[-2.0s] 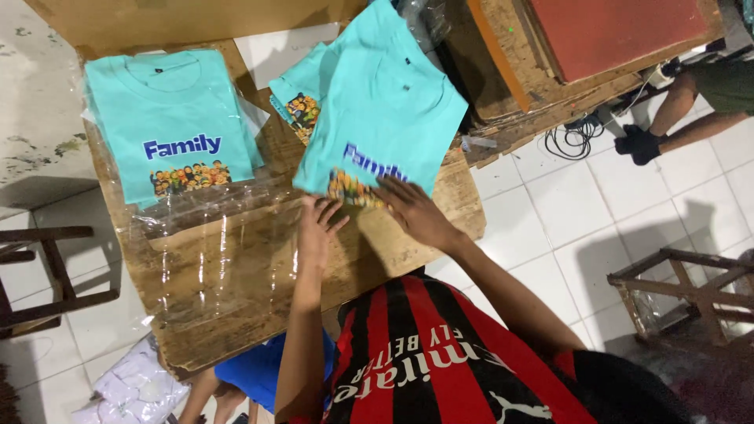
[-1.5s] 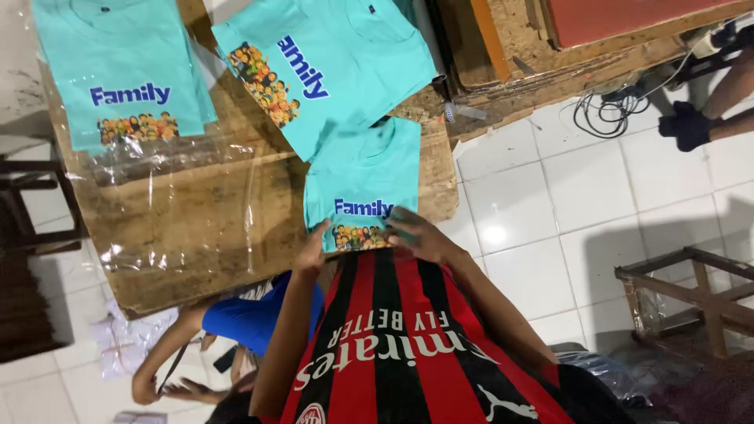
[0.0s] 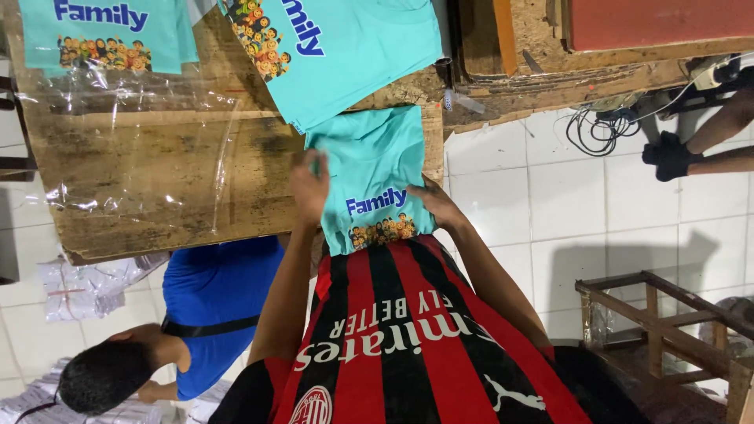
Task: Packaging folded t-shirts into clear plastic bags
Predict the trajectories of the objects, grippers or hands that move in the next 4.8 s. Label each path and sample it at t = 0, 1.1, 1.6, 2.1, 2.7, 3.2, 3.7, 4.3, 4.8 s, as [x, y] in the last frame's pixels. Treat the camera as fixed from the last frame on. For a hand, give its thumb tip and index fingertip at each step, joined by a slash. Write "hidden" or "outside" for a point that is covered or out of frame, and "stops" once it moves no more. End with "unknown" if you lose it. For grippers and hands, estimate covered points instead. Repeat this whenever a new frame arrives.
teal Family t-shirt: [370, 179] [363, 163] [372, 167] [356, 188] [238, 173] [230, 167] [234, 170] [222, 159] [219, 161]
clear plastic bag: [141, 167] [141, 167] [141, 167] [149, 158] [115, 171] [119, 151] [118, 156] [88, 162] [92, 165]
left hand: [323, 156]/[322, 157] [368, 207]/[348, 186] [332, 210]/[331, 202] [214, 183]/[216, 186] [162, 176]/[155, 171] [138, 157]/[151, 162] [147, 155]/[140, 154] [128, 163]/[120, 167] [147, 173]/[137, 176]
right hand: [404, 187]/[409, 169] [356, 179]/[385, 160] [381, 190]/[382, 167] [378, 194]/[364, 178] [274, 193]/[252, 171] [257, 176]/[249, 154] [263, 180]/[258, 155] [243, 173]/[235, 147] [240, 173]/[234, 150]

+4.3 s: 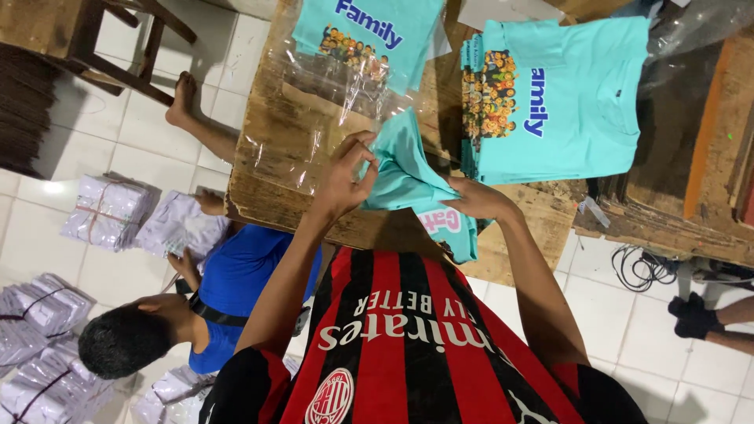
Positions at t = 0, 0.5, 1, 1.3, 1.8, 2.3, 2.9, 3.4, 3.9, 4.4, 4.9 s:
teal Family t-shirt: [418, 183] [416, 184] [404, 178] [402, 180] [397, 174] [398, 190] [411, 191] [409, 192] [402, 188] [402, 196] [389, 189]
clear plastic bag: [324, 141] [325, 143] [324, 145] [319, 148] [323, 148] [324, 151] [316, 156] [313, 163] [314, 169] [316, 169] [311, 173]
left hand: [375, 161]/[370, 163] [382, 175]/[375, 175] [377, 186]/[371, 183] [389, 196]/[382, 193] [392, 201]/[384, 187] [297, 195]/[314, 188] [331, 189]/[325, 185] [335, 196]/[342, 208] [363, 203]/[365, 203] [349, 194]/[358, 198] [359, 201]/[347, 202]
right hand: [439, 204]/[431, 176] [437, 203]/[429, 178] [424, 193]/[417, 173] [422, 200]/[410, 176] [424, 195]/[413, 169] [423, 202]/[409, 177] [438, 207]/[424, 183] [425, 207]/[416, 187] [427, 202]/[415, 181] [427, 216]/[413, 197] [414, 208]/[400, 184]

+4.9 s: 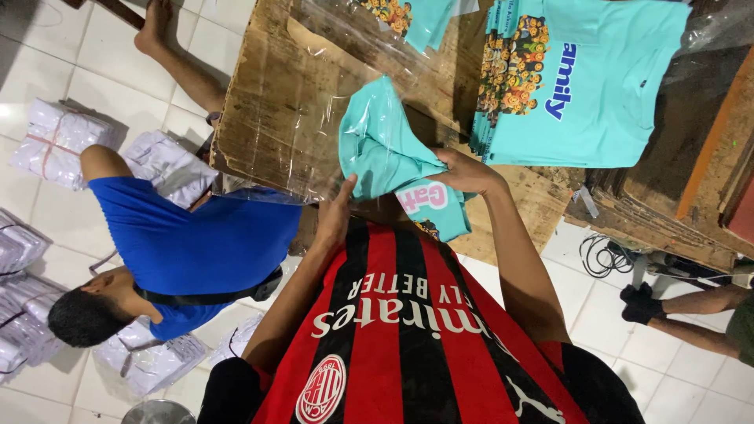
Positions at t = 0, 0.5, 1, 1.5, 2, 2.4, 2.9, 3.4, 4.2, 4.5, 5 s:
teal Family t-shirt: [396, 157] [390, 148] [416, 165] [538, 223] [417, 132] [339, 125] [340, 140] [333, 133] [355, 125] [359, 145] [374, 140]
clear plastic bag: [324, 130] [316, 136] [317, 138] [354, 144] [279, 139] stops
left hand: [365, 166]/[348, 165] [378, 203]/[363, 214] [364, 141]/[337, 108] [385, 170]/[392, 137] [370, 179]/[380, 157] [307, 142]/[290, 127] [274, 153]/[244, 133] [264, 148]/[239, 132] [284, 122]/[248, 99] [312, 168]/[270, 153] [353, 212]/[328, 204]
right hand: [420, 179]/[407, 153] [429, 171]/[419, 145] [444, 188]/[432, 159] [574, 253]/[568, 231] [453, 165]/[443, 140] [374, 160]/[367, 125] [406, 117]/[406, 108] [391, 107]/[394, 110] [414, 122]/[422, 124] [416, 149]/[430, 135] [417, 167]/[429, 152]

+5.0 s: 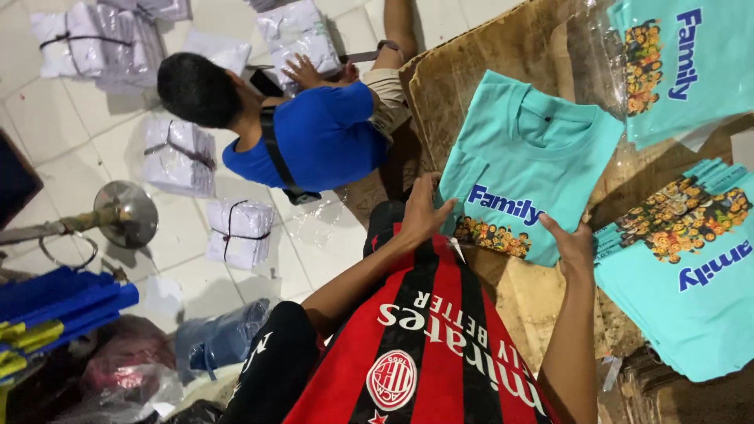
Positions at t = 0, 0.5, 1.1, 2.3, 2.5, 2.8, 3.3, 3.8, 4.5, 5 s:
teal Family t-shirt: [524, 167] [533, 172] [530, 173] [517, 144] [525, 150] [528, 153] [524, 133] [526, 131] [528, 126] [530, 137]
left hand: [454, 201]/[442, 178] [462, 207]/[451, 198] [466, 204]/[467, 182] [481, 207]/[482, 164] [498, 212]/[489, 166] [485, 192]/[476, 145] [489, 157]/[477, 141] [498, 164]/[492, 147] [503, 166]/[498, 151] [511, 170]/[523, 178]
right hand: [532, 217]/[550, 215] [547, 218]/[565, 203] [557, 218]/[565, 205] [521, 172]/[551, 162] [522, 184]/[545, 181] [534, 186]/[562, 173] [524, 177]/[555, 165] [517, 176]/[537, 158] [515, 147]/[529, 150] [520, 160]/[539, 150]

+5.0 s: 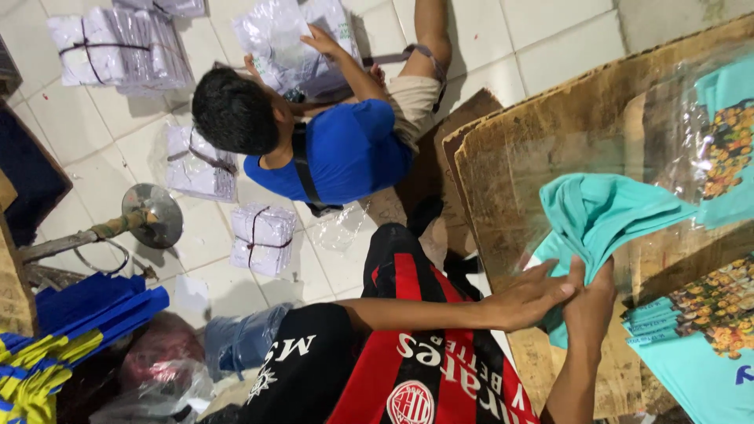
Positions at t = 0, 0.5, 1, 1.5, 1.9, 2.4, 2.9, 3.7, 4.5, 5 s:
teal Family t-shirt: [591, 236] [602, 288] outside outside outside [590, 340] [583, 337] [585, 312] [588, 312] [574, 291]
clear plastic bag: [536, 183] [536, 183] [571, 227] [581, 242] [594, 250] [587, 261] [622, 294] [649, 310] [608, 267] [597, 278]
left hand: [572, 286]/[580, 278] [533, 235]/[543, 211] [530, 310]/[553, 303] [557, 288]/[558, 280] [571, 276]/[573, 276] [589, 266]/[590, 259] [623, 323]/[633, 326] [614, 339]/[634, 350] [581, 312]/[556, 266] [575, 344]/[551, 298]
right hand: [578, 257]/[599, 243] [619, 300]/[631, 291] outside outside outside [607, 366]/[613, 338] [602, 362]/[606, 334] [608, 328]/[619, 303] [604, 337]/[617, 312] [586, 319]/[601, 296]

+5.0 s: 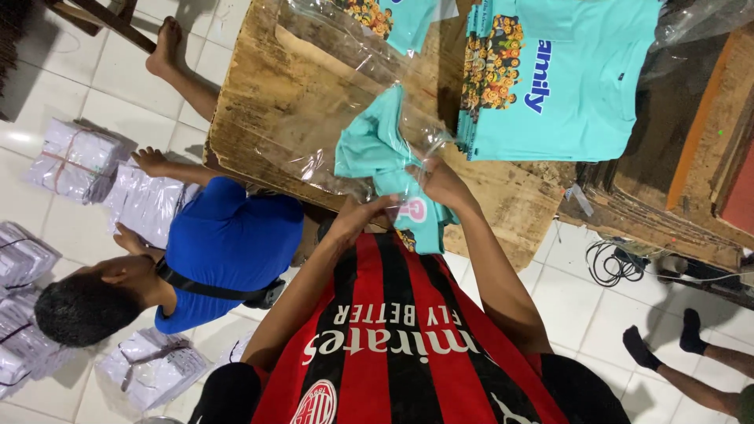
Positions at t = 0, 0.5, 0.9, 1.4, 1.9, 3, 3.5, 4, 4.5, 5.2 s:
teal Family t-shirt: [391, 165] [376, 161] [366, 162] [373, 157] [368, 150] [362, 142] [366, 148] [371, 145] [370, 147] [372, 141]
left hand: [407, 195]/[388, 184] [398, 195]/[382, 192] [398, 181]/[378, 191] [392, 190]/[377, 193] [398, 181]/[382, 180] [350, 177]/[351, 182] [327, 172]/[328, 176] [323, 179]/[338, 192] [314, 159]/[320, 180] [310, 154]/[316, 174]
right hand: [413, 173]/[412, 150] [402, 181]/[393, 156] [395, 182]/[399, 186] [395, 176]/[393, 154] [392, 164]/[389, 149] [388, 158]/[393, 123] [370, 185]/[366, 170] [384, 163]/[374, 139] [374, 207]/[369, 195] [368, 202]/[373, 191]

